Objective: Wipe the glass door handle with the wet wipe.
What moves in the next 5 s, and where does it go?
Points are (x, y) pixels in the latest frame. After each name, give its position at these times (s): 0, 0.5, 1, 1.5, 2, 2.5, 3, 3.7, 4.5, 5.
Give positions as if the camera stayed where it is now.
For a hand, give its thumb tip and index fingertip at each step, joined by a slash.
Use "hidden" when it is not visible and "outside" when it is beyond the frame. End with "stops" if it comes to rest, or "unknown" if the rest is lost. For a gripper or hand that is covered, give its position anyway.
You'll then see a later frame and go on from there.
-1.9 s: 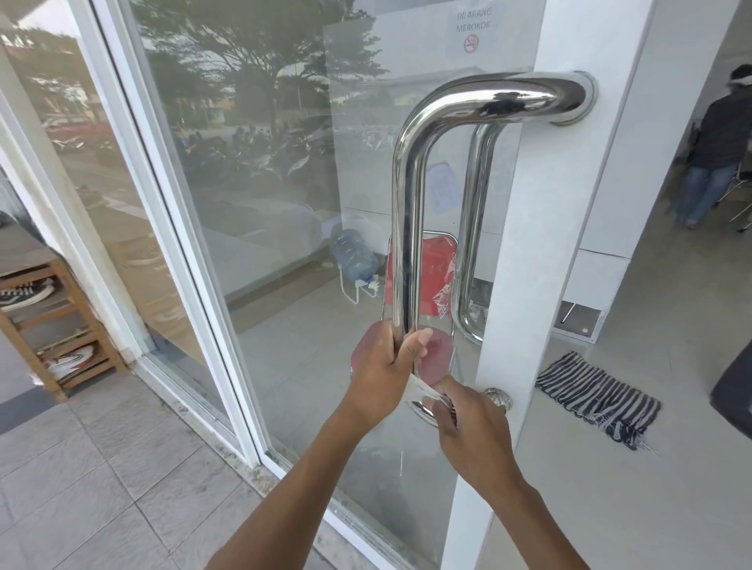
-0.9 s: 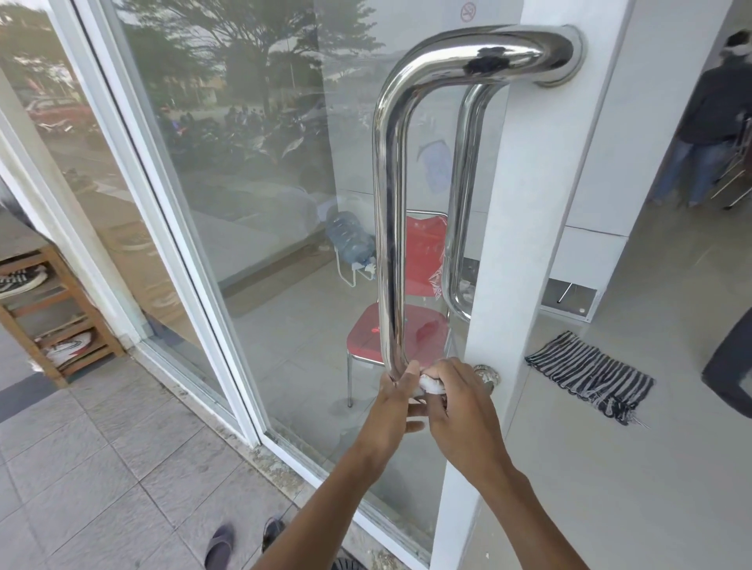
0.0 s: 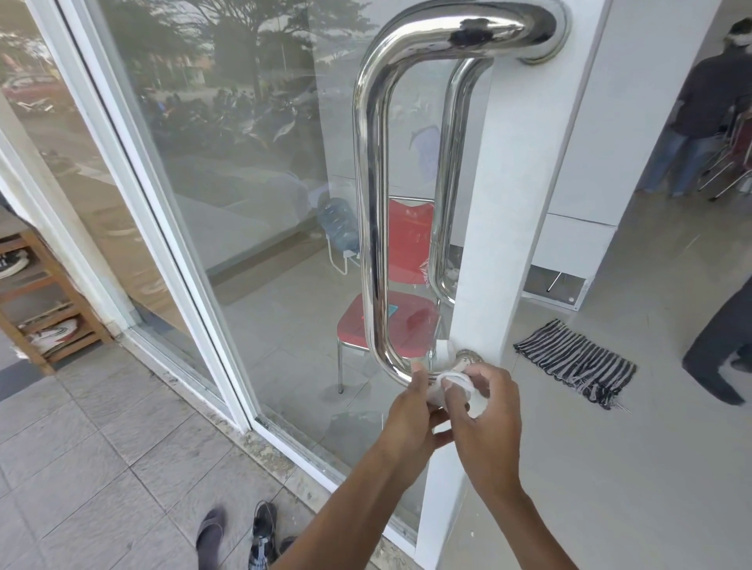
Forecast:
white wet wipe: (452, 383) (451, 369) (465, 365) (469, 366) (423, 365) (386, 337) (380, 355) (476, 421) (597, 361) (576, 310)
left hand: (416, 364)/(463, 385) (424, 371)/(457, 389) (390, 368)/(395, 384) (400, 372)/(409, 378) (399, 373)/(405, 383) (356, 341)/(385, 330) (362, 336)/(380, 328) (483, 434)/(493, 449) (585, 355)/(600, 357) (557, 297)/(569, 301)
right hand: (453, 388)/(461, 374) (447, 365)/(420, 391) (462, 347)/(447, 381) (478, 364)/(470, 397) (437, 372)/(435, 372) (392, 342)/(383, 329) (398, 363)/(381, 359) (485, 419)/(480, 411) (599, 359)/(592, 355) (579, 311)/(583, 313)

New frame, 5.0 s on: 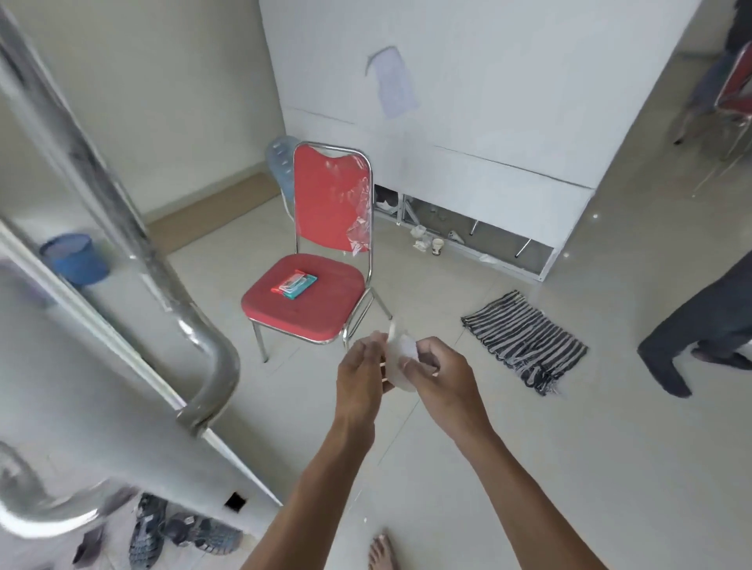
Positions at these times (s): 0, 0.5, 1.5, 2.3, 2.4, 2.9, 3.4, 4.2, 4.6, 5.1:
white wet wipe: (399, 357) (361, 297) (355, 255) (239, 265) (228, 275) (156, 301) (125, 323) (147, 326) (139, 285) (146, 277)
left hand: (378, 336)/(396, 342) (346, 282)/(355, 291) (329, 250)/(335, 251) (214, 269)/(222, 266) (200, 277)/(209, 279) (110, 316)/(128, 311) (94, 340)/(99, 332) (171, 340)/(154, 345) (159, 295)/(140, 288) (178, 264)/(158, 277)
right hand: (402, 360)/(406, 363) (365, 297)/(371, 299) (353, 243)/(357, 249) (252, 262)/(256, 259) (237, 271)/(241, 266) (143, 294)/(151, 293) (148, 322)/(114, 338) (129, 320)/(130, 321) (113, 279)/(133, 282) (130, 285)/(121, 283)

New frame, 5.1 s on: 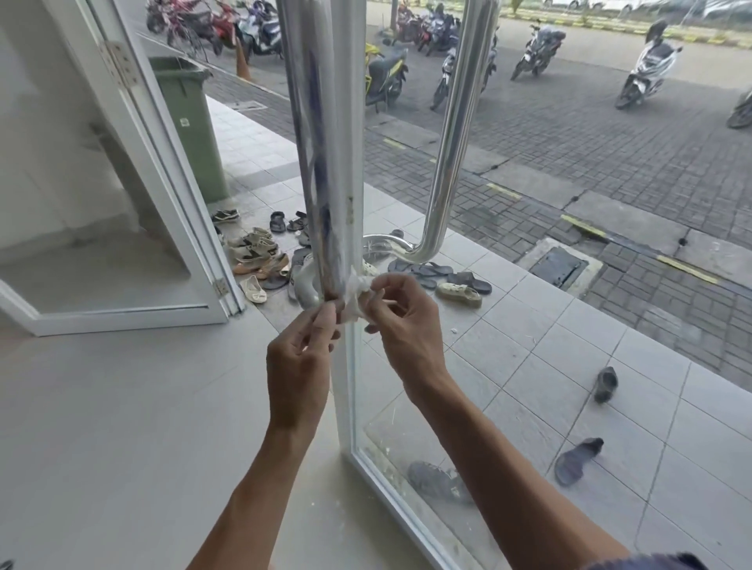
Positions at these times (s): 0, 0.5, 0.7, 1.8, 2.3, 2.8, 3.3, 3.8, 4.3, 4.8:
white wet wipe: (354, 300) (340, 311) (342, 304) (331, 179) (316, 181) (342, 222) (339, 232) (341, 214) (307, 168) (287, 104)
left hand: (322, 305)/(342, 299) (310, 282)/(328, 268) (312, 284)/(323, 269) (301, 210)/(308, 215) (297, 204)/(300, 196) (308, 214)/(312, 197) (310, 217)/(311, 200) (296, 206)/(306, 197) (280, 129)/(294, 133) (267, 97)/(267, 86)
right hand: (365, 292)/(369, 288) (355, 305)/(350, 309) (354, 293)/(348, 292) (326, 199)/(326, 175) (336, 207)/(324, 185) (357, 213)/(345, 201) (350, 244)/(332, 213) (343, 207)/(347, 194) (326, 194)/(304, 169) (311, 119)/(304, 97)

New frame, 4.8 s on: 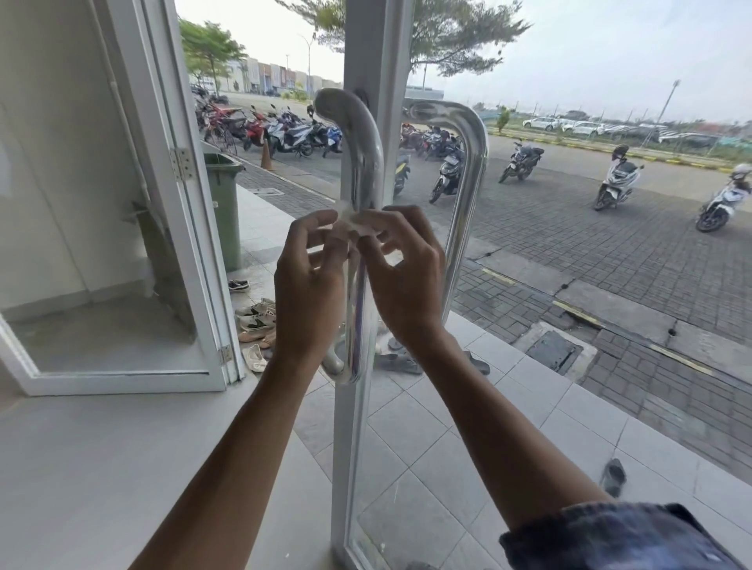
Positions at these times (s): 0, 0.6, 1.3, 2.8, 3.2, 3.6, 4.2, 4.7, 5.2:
white wet wipe: (348, 223) (386, 191) (346, 134) (321, 110) (317, 86) (327, 82) (338, 86) (328, 80) (323, 113)
left hand: (339, 221)/(337, 212) (349, 214)/(354, 203) (336, 140)/(337, 110) (321, 117)/(325, 99) (315, 109)/(314, 83) (324, 103)/(321, 75) (342, 94)/(325, 65) (326, 81)/(327, 67) (335, 116)/(328, 117)
right hand: (361, 232)/(359, 219) (397, 202)/(392, 198) (365, 142)/(348, 118) (347, 101)/(310, 92) (343, 76)/(321, 74) (355, 80)/(332, 88) (363, 83)/(351, 88) (351, 79)/(330, 77) (366, 108)/(338, 105)

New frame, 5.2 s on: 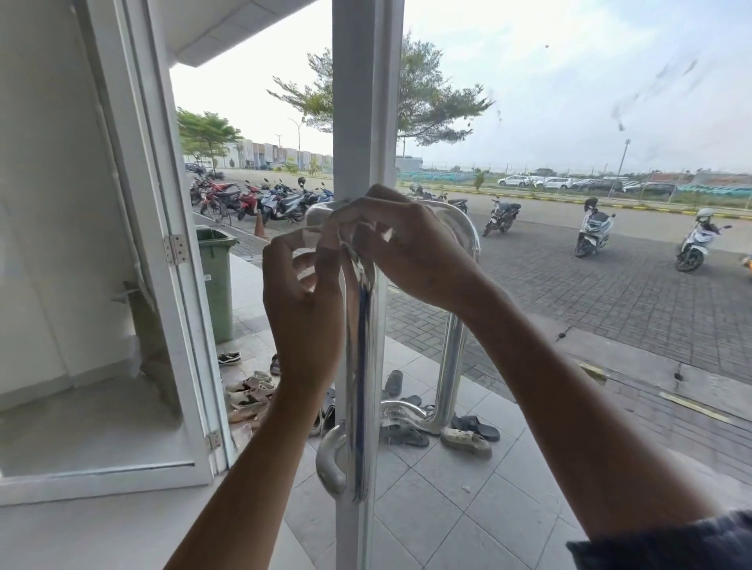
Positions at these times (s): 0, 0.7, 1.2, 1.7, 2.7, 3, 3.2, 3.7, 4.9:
white wet wipe: (315, 235) (344, 391) (351, 441) (339, 462) (334, 459) (329, 458) (329, 458) (321, 464) (341, 438)
left hand: (327, 238)/(321, 237) (345, 410)/(343, 390) (361, 455)/(340, 414) (355, 479)/(349, 461) (367, 499)/(350, 473) (374, 484)/(351, 462) (365, 499)/(344, 453) (332, 470)/(328, 441) (338, 440)/(342, 434)
right hand: (358, 227)/(330, 226) (356, 408)/(346, 397) (381, 450)/(366, 450) (388, 450)/(379, 446) (392, 456)/(379, 471) (401, 455)/(386, 470) (399, 460)/(383, 475) (378, 446)/(365, 467) (374, 432)/(367, 453)

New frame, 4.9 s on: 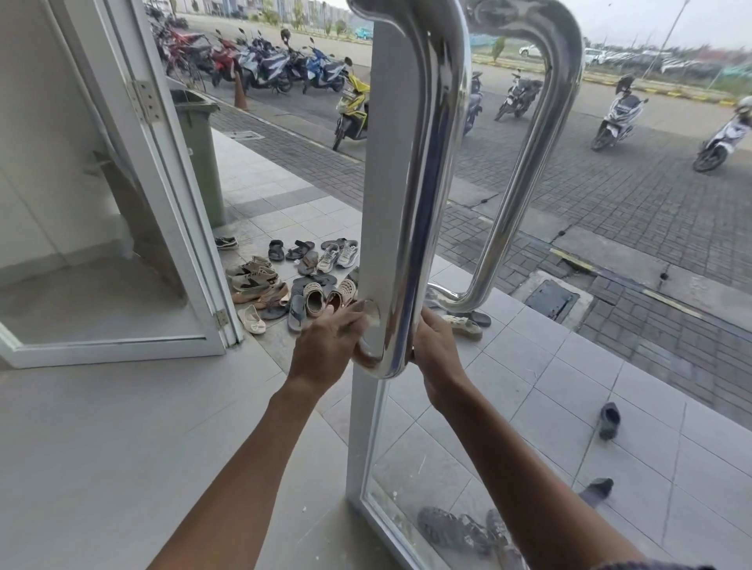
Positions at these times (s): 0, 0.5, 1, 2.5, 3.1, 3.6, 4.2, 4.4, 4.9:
white wet wipe: (368, 315) (370, 325) (366, 348) (363, 326) (368, 335) (365, 343) (366, 346) (366, 326) (374, 326)
left hand: (365, 317)/(368, 312) (359, 315)/(369, 297) (373, 343)/(385, 357) (352, 329)/(346, 307) (342, 331)/(340, 313) (342, 342)/(340, 323) (352, 331)/(353, 314) (367, 324)/(363, 308) (366, 299)/(367, 311)
right hand: (406, 311)/(396, 331) (407, 317)/(391, 331) (400, 327)/(387, 332) (368, 331)/(360, 316) (381, 338)/(360, 340) (384, 330)/(364, 343) (369, 316)/(348, 327) (375, 320)/(366, 329) (382, 316)/(377, 323)

